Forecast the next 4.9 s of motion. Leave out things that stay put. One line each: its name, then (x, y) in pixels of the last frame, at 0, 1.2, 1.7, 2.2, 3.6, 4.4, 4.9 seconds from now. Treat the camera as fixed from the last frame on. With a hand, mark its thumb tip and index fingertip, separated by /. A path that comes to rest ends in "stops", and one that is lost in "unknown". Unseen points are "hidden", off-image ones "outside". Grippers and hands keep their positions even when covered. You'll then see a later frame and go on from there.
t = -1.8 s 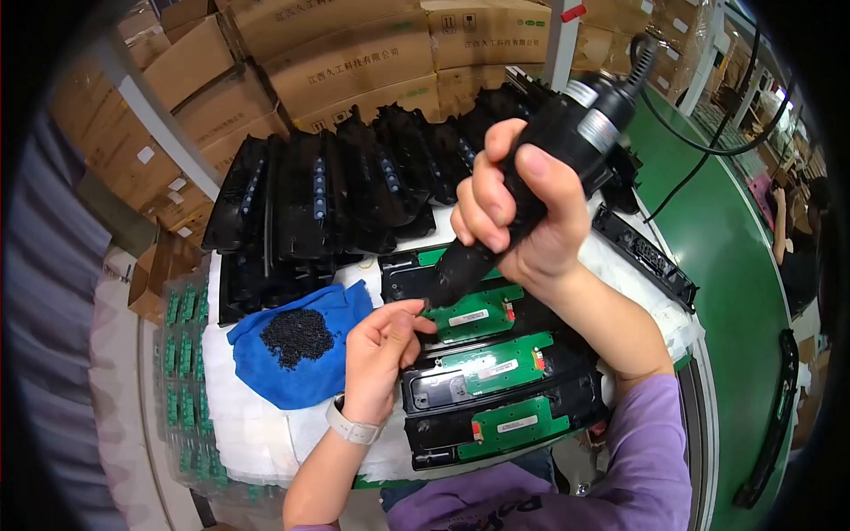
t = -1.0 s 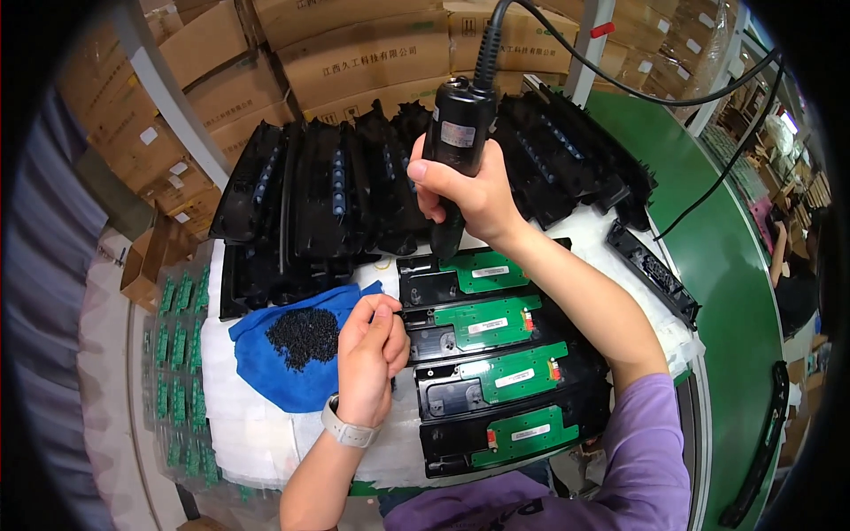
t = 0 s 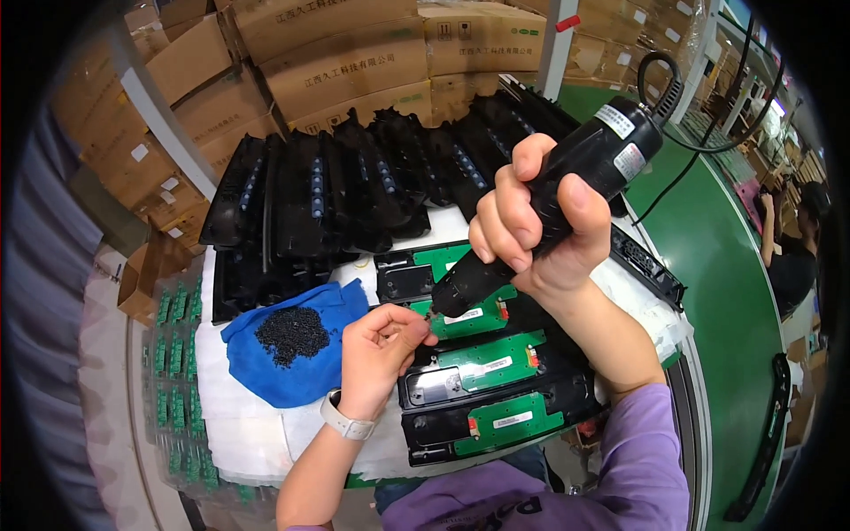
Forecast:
black corded electric screwdriver: (551, 202) (540, 170) (523, 174) (576, 196) (555, 152) (534, 150) (580, 157)
left hand: (425, 322)/(424, 325) (371, 302)/(381, 296) (383, 302)/(398, 297) (415, 316)/(417, 312) (392, 319)/(386, 305) (407, 316)/(421, 323) outside/(563, 526)
right hand: (586, 176)/(523, 168) (508, 162)/(504, 164) (488, 181)/(501, 190) (580, 168)/(535, 163) (528, 137)/(528, 149) (500, 143)/(510, 155) (556, 144)/(544, 134)

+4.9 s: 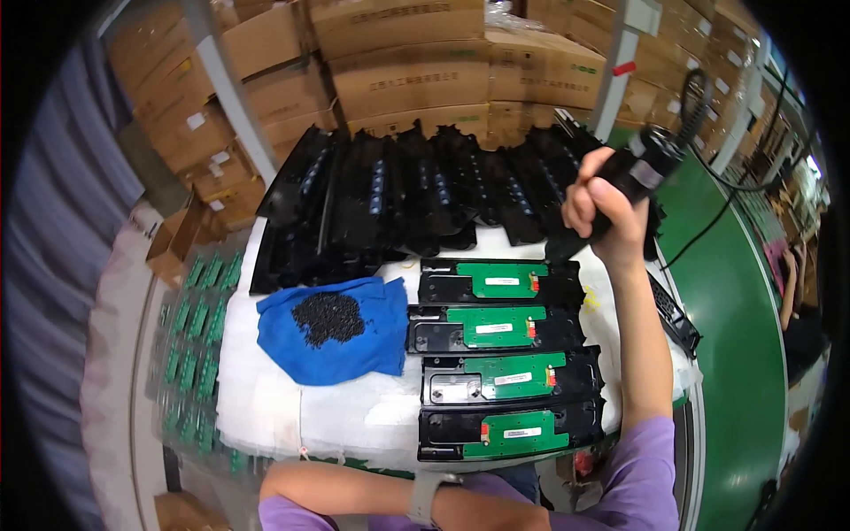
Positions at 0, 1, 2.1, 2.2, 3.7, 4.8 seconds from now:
black corded electric screwdriver: (615, 194) (614, 228) (586, 252) (586, 252) (537, 220) (607, 255)
left hand: outside (530, 454)/(538, 445) (467, 356)/(466, 355) (467, 358)/(466, 356) (428, 309)/(438, 313) (458, 342)/(466, 353)
right hand: (595, 181)/(587, 170) (621, 228)/(585, 205) (613, 220)/(558, 217) (612, 218)/(557, 215) (500, 231)/(510, 239) (636, 237)/(576, 221)

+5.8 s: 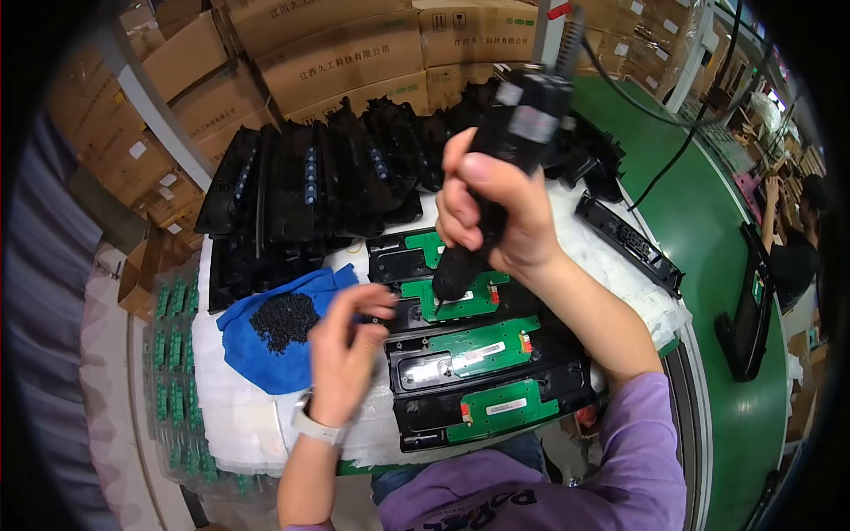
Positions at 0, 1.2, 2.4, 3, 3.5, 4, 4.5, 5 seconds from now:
black corded electric screwdriver: (494, 183) (442, 192) (537, 205) (512, 204) (475, 189) (441, 194) (514, 182) (515, 208)
left hand: (389, 318)/(377, 300) (332, 294)/(347, 294) (413, 327)/(420, 316) (416, 333)/(420, 322) (393, 317)/(397, 304) (398, 316)/(404, 305) (387, 310)/(393, 297) (399, 321)/(400, 306)
right hand: (477, 162)/(456, 167) (401, 222)/(413, 218) (563, 178)/(495, 172) (541, 141)/(500, 149) (432, 200)/(428, 189) (395, 228)/(416, 233) (505, 172)/(463, 167) (552, 164)/(494, 160)

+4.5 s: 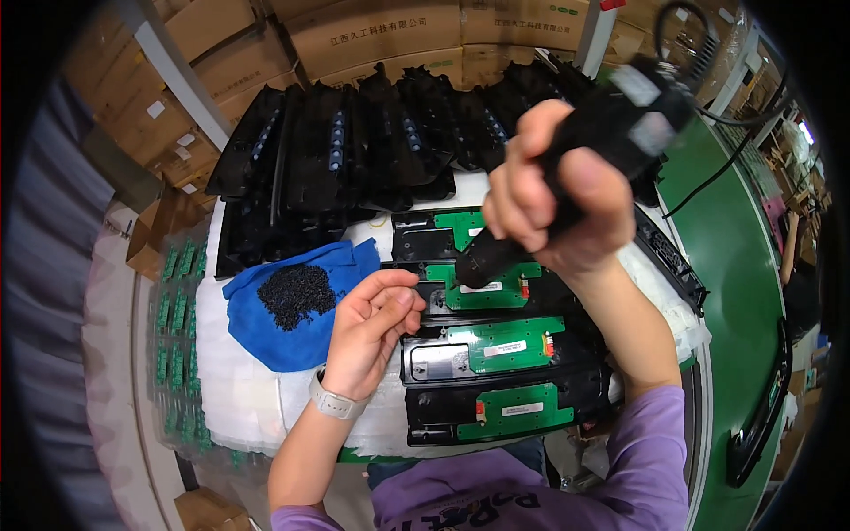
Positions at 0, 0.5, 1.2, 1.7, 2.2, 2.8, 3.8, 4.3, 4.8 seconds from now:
black corded electric screwdriver: (579, 173) (577, 202) (553, 190) (497, 203) (499, 204) (563, 200) (526, 192) (523, 214) (614, 201)
left hand: (408, 294)/(416, 280) (420, 307)/(422, 291) (396, 296)/(402, 281) (401, 284)/(404, 277) (399, 284)/(407, 280) (434, 328)/(431, 316) (374, 280)/(391, 276) (380, 279)/(387, 279) (414, 296)/(425, 314)
right hand: (573, 160)/(522, 147) (623, 160)/(559, 144) (513, 189)/(489, 174) (430, 248)/(444, 226) (439, 259)/(439, 220) (605, 136)/(552, 140) (469, 230)/(480, 224) (469, 271)/(481, 248) (608, 199)/(545, 179)

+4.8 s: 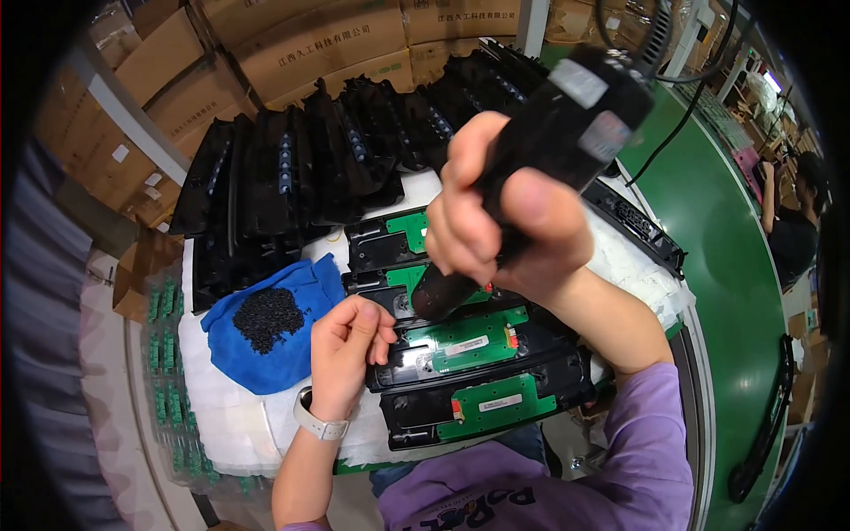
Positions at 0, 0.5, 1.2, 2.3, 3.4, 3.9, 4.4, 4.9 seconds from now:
black corded electric screwdriver: (534, 179) (527, 192) (524, 187) (501, 159) (530, 198) (521, 182) (572, 144) (558, 152)
left hand: (374, 304)/(388, 320) (405, 326)/(401, 324) (400, 320)/(407, 331) (357, 299)/(376, 304) (378, 325)/(377, 340) (385, 335)/(389, 338) (253, 311)/(235, 313) (246, 307)/(242, 313)
right hand: (520, 179)/(458, 171) (563, 139)/(486, 141) (540, 135)/(478, 138) (445, 194)/(462, 193) (498, 196)/(472, 208) (500, 144)/(472, 192) (537, 145)/(531, 149) (522, 153)/(518, 158)

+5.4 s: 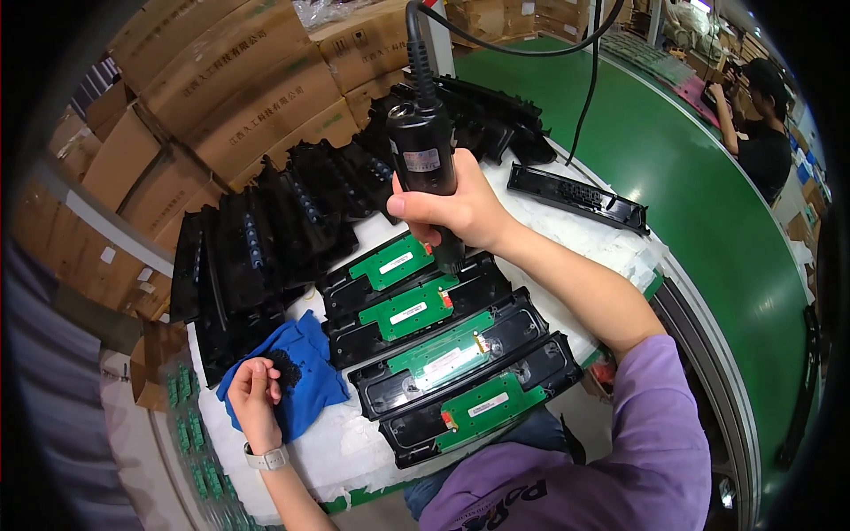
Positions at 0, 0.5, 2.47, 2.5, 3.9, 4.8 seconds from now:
black corded electric screwdriver: (429, 183) (453, 198) (464, 298) (464, 298) (441, 236) (460, 278)
left hand: (260, 360)/(271, 366) (330, 349)/(339, 347) (389, 374)/(407, 374) (396, 376)/(411, 374) (347, 349)/(348, 337) (394, 372)/(387, 358)
right hand: (393, 208)/(413, 208) (392, 246)/(397, 229) (574, 253)/(465, 228) (574, 248)/(465, 228) (409, 261)/(405, 237) (531, 230)/(451, 216)

